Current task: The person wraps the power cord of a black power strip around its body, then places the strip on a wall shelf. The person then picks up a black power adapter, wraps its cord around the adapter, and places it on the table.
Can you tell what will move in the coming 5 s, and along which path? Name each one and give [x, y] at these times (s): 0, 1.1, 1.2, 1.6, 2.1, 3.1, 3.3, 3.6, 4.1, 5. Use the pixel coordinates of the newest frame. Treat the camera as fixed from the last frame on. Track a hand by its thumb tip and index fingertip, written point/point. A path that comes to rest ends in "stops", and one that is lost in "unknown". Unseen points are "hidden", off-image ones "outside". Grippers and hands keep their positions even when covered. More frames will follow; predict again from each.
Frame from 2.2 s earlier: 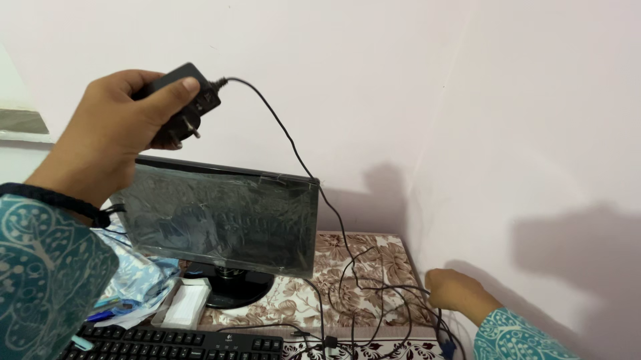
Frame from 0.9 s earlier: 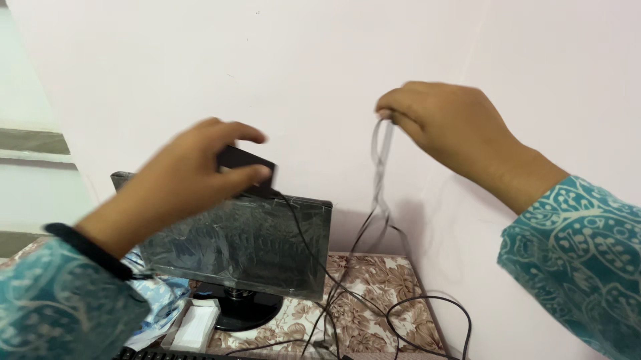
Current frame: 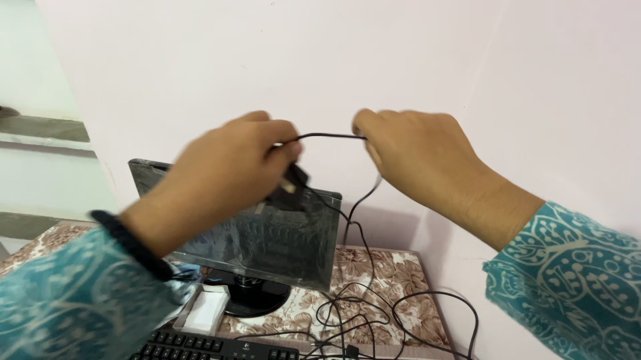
black power adapter with cord: [286, 187] [9, 194] [21, 193] [98, 196] [135, 200] outside outside outside outside outside
left hand: [296, 147]/[291, 150] [6, 155]/[4, 168] [19, 153]/[15, 167] [108, 158]/[100, 171] [152, 166]/[152, 161] outside outside outside outside outside
right hand: [372, 137]/[369, 133] [443, 88]/[447, 124] [427, 63]/[431, 102] outside outside outside outside outside outside/[5, 164] outside

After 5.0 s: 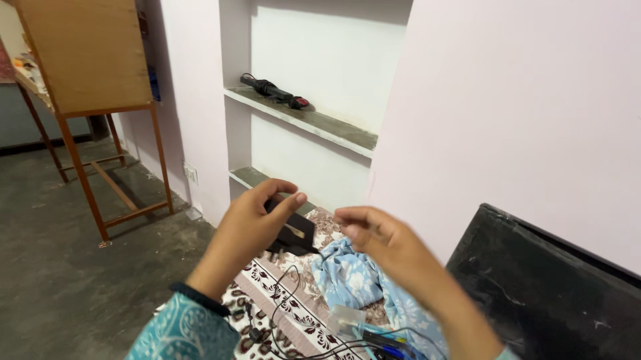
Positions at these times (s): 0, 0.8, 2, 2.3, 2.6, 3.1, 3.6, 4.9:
black power adapter with cord: [291, 230] [321, 276] [336, 273] [333, 270] [327, 269] [328, 282] [366, 268] [353, 270]
left hand: [303, 196]/[294, 191] [326, 277]/[320, 255] [299, 254]/[319, 278] [296, 252]/[323, 272] [292, 250]/[317, 269] [301, 248]/[308, 283] [330, 264]/[339, 276] [345, 272]/[347, 283]
right hand: [348, 229]/[339, 216] [365, 264]/[351, 267] [328, 305]/[327, 302] [333, 303]/[341, 298] [327, 310]/[358, 308] [337, 321]/[368, 252] [373, 276]/[379, 267] [384, 271]/[361, 291]

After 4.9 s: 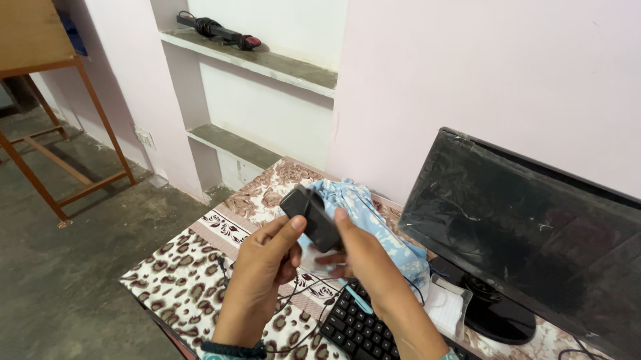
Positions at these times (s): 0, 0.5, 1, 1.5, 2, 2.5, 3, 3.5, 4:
black power adapter with cord: [311, 218] [302, 219] [343, 196] [334, 204] [340, 203] [328, 209] [321, 215] [288, 250] [291, 240]
left hand: [300, 219]/[306, 231] [293, 219]/[297, 220] [306, 236]/[313, 224] [299, 233]/[306, 233] [291, 228]/[297, 228] [293, 225]/[290, 219] [292, 228]/[299, 224] [279, 211]/[293, 199] [280, 213]/[290, 224]
right hand: [343, 215]/[323, 238] [295, 251]/[313, 213] [360, 208]/[338, 213] [361, 211]/[328, 221] [364, 213]/[335, 215] [353, 222]/[320, 226] [343, 227]/[315, 230] [314, 254]/[299, 260] [335, 235]/[306, 246]

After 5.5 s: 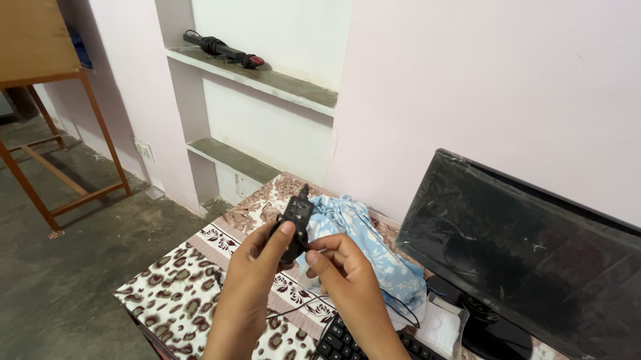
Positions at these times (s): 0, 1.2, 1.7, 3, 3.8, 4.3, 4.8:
black power adapter with cord: [293, 228] [308, 233] [332, 242] [359, 239] [350, 232] [296, 241] [313, 245]
left hand: [286, 228]/[288, 227] [265, 234]/[302, 234] [302, 239]/[329, 229] [319, 250]/[326, 264] [329, 235]/[332, 271] [292, 231]/[301, 245] [305, 246]/[313, 246]
right hand: [312, 254]/[310, 253] [341, 247]/[328, 256] [348, 251]/[339, 257] [371, 238]/[355, 243] [331, 246]/[363, 236] [300, 279]/[319, 235] [329, 248]/[319, 241]

